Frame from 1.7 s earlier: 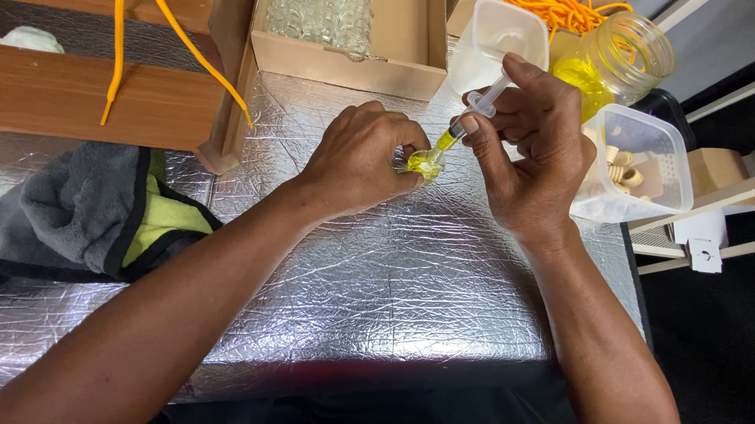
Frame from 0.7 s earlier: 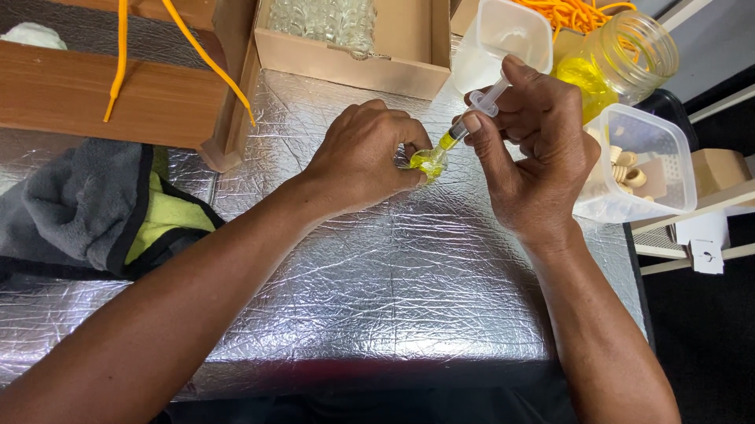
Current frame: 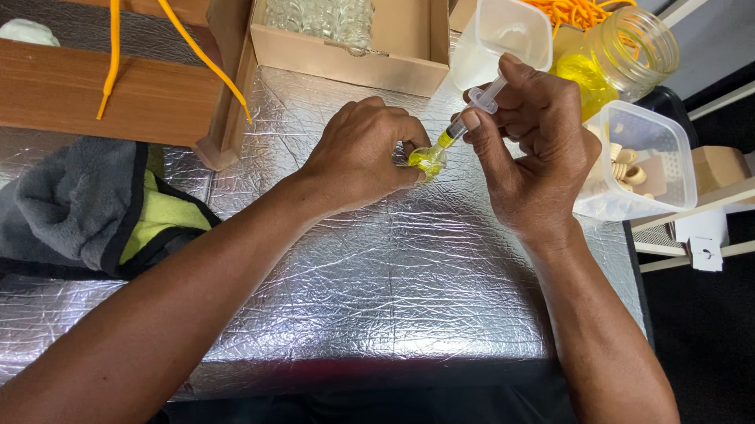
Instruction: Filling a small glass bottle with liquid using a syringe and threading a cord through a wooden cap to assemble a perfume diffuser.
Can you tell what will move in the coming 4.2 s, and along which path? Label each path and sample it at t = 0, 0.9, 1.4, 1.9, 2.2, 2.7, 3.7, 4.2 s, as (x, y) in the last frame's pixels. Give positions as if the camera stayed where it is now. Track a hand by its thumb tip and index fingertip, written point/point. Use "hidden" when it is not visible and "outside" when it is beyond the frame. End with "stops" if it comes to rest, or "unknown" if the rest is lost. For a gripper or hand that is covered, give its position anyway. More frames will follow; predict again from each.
clear plastic syringe: (468, 114) (467, 115) (466, 116) (466, 115) (466, 116) (465, 118) (534, 90) outside
left hand: (424, 178)/(427, 154) (422, 180)/(427, 153) (421, 179)/(427, 154) (421, 177)/(426, 152) (423, 179)/(427, 152) (421, 179)/(427, 153) (416, 180)/(422, 147) (478, 121)/(488, 76)
right hand: (472, 111)/(510, 67) (473, 112)/(505, 73) (473, 111)/(503, 78) (472, 111)/(501, 80) (471, 111)/(499, 83) (472, 111)/(495, 87) (543, 81)/(585, 32) outside

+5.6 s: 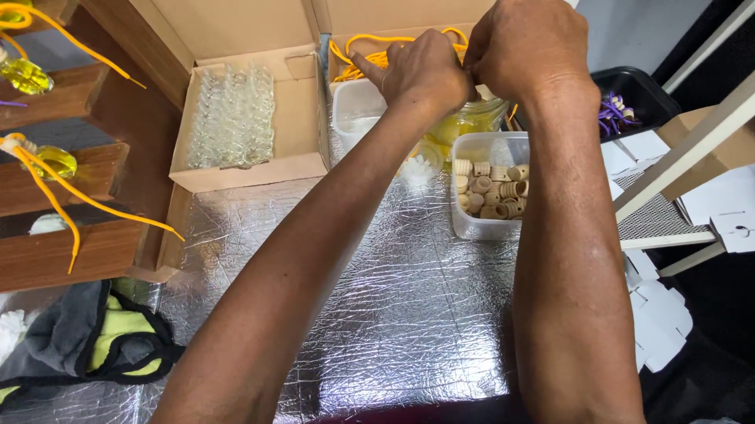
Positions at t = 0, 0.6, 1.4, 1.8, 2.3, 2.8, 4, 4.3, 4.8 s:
clear plastic syringe: hidden hidden (481, 45) (415, 26) (274, 209) (268, 216) (263, 223) (266, 222) (272, 220)
left hand: (459, 81)/(458, 69) (465, 69)/(461, 50) (419, 79)/(407, 44) (313, 265)/(309, 215) (325, 253)/(320, 224) (328, 253)/(323, 224) (326, 251)/(323, 230) stops
right hand: (486, 70)/(467, 60) (486, 65)/(485, 55) (494, 25)/(500, 1) (446, 7)/outside (292, 194)/(304, 166) (290, 196)/(301, 169) (286, 204)/(291, 175) (288, 202)/(294, 177) (293, 201)/(301, 175)

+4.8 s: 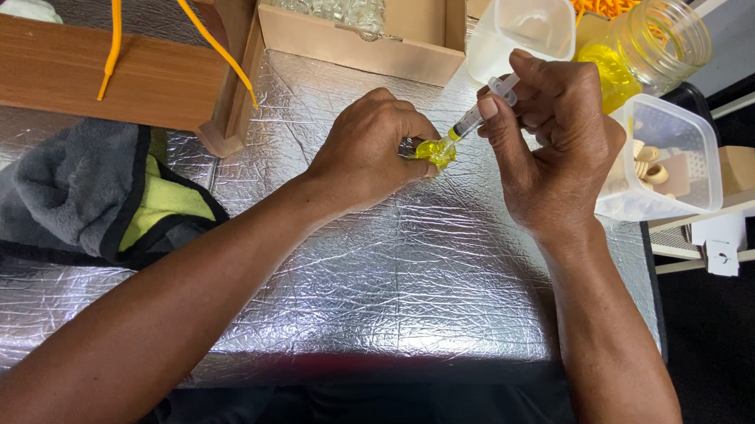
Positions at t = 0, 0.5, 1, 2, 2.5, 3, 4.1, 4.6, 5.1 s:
small glass bottle: (435, 152) (435, 151) (435, 153) (433, 145) (429, 142) stops
clear plastic syringe: (477, 113) (476, 114) (474, 115) (525, 71) outside (535, 34) stops
small translucent plastic stopper: hidden hidden hidden hidden hidden hidden hidden (445, 101) (434, 124)
left hand: (437, 173)/(439, 149) (438, 174)/(438, 147) (437, 174)/(438, 148) (425, 166)/(431, 144) (416, 162)/(426, 140) (422, 151)/(424, 123) (413, 152)/(423, 130) (417, 156)/(425, 134) (420, 154)/(426, 135)
right hand: (488, 98)/(522, 66) (488, 95)/(517, 71) (490, 92)/(511, 82) (541, 62)/(571, 23) outside (752, 93)/(718, 91) (547, 98)/(546, 97) (451, 105)/(445, 94) (434, 124)/(437, 113)

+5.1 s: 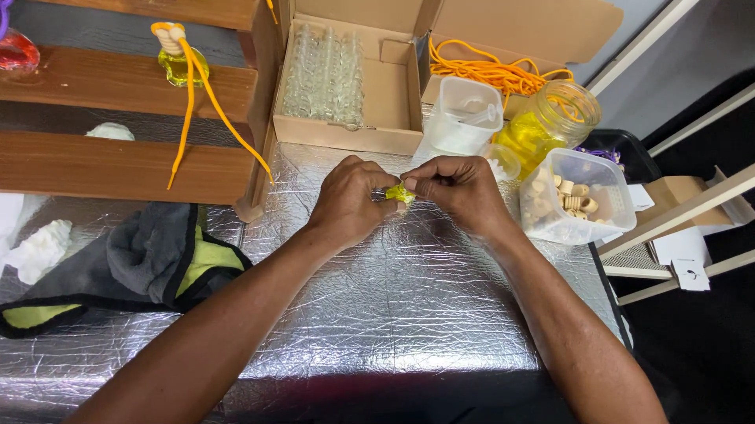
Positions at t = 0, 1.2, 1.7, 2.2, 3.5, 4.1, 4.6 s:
small glass bottle: (400, 194) (399, 195) (401, 192) (394, 177) (407, 211) (419, 236) (415, 237)
small translucent plastic stopper: (403, 184) (400, 184) (406, 182) (390, 163) (410, 194) (425, 221) (423, 220)
left hand: (397, 207)/(400, 192) (391, 207)/(402, 197) (396, 203)/(403, 191) (399, 183)/(403, 155) (406, 229)/(417, 185) (416, 258)/(426, 216) (411, 256)/(426, 214)
right hand: (403, 184)/(405, 176) (402, 180)/(405, 176) (422, 161)/(416, 162) (430, 154)/(423, 173) (431, 157)/(423, 162) (423, 161)/(419, 169) (422, 163)/(418, 170)

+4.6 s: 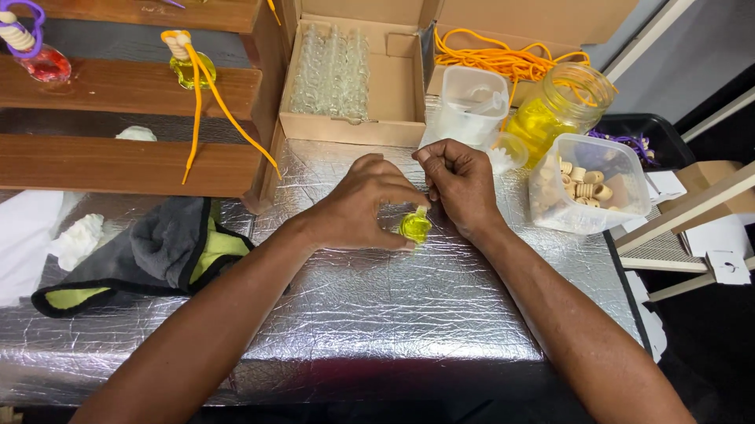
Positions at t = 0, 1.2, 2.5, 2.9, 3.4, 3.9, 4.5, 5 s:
small glass bottle: (414, 226) (417, 220) (417, 237) (414, 213) (421, 232) (415, 235) (414, 241) (409, 221)
left hand: (410, 245)/(424, 203) (413, 240)/(431, 199) (415, 259)/(435, 214) (411, 235)/(427, 190) (421, 253)/(437, 211) (416, 259)/(433, 214) (413, 263)/(430, 221) (404, 242)/(419, 201)

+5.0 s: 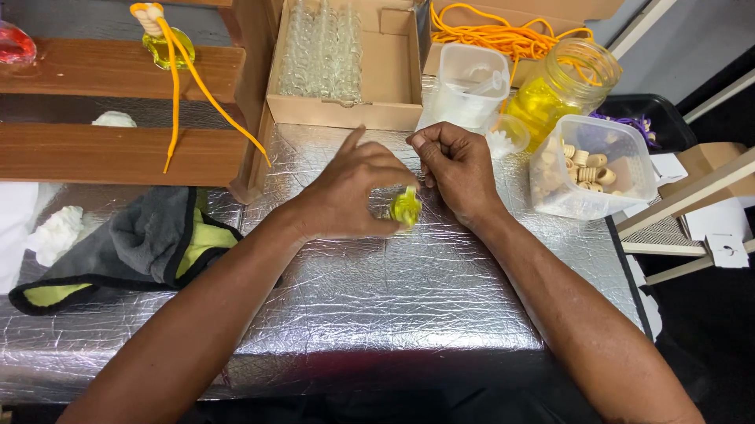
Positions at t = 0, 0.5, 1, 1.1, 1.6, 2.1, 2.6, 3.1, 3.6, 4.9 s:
small glass bottle: (406, 208) (412, 198) (416, 220) (407, 196) (417, 210) (402, 186) (393, 164) (397, 167) (399, 179) (406, 179)
small translucent plastic stopper: (410, 190) (417, 180) (425, 202) (411, 177) (423, 192) (405, 167) (399, 147) (398, 154) (400, 168) hidden
left hand: (401, 231)/(417, 187) (410, 220)/(422, 175) (414, 241)/(433, 199) (403, 217)/(418, 173) (413, 232)/(430, 189) (401, 208)/(413, 162) (386, 181)/(405, 132) (390, 180)/(401, 154) (394, 196)/(410, 161) (427, 179)/(417, 120)
right hand: (415, 138)/(411, 146) (414, 139)/(411, 144) (415, 137)/(411, 146) (414, 138)/(410, 147) (413, 136)/(411, 144) (415, 136)/(411, 145) (394, 159)/(395, 151) (437, 139)/(423, 129) (566, 153)/(570, 141) (500, 100)/(500, 93)

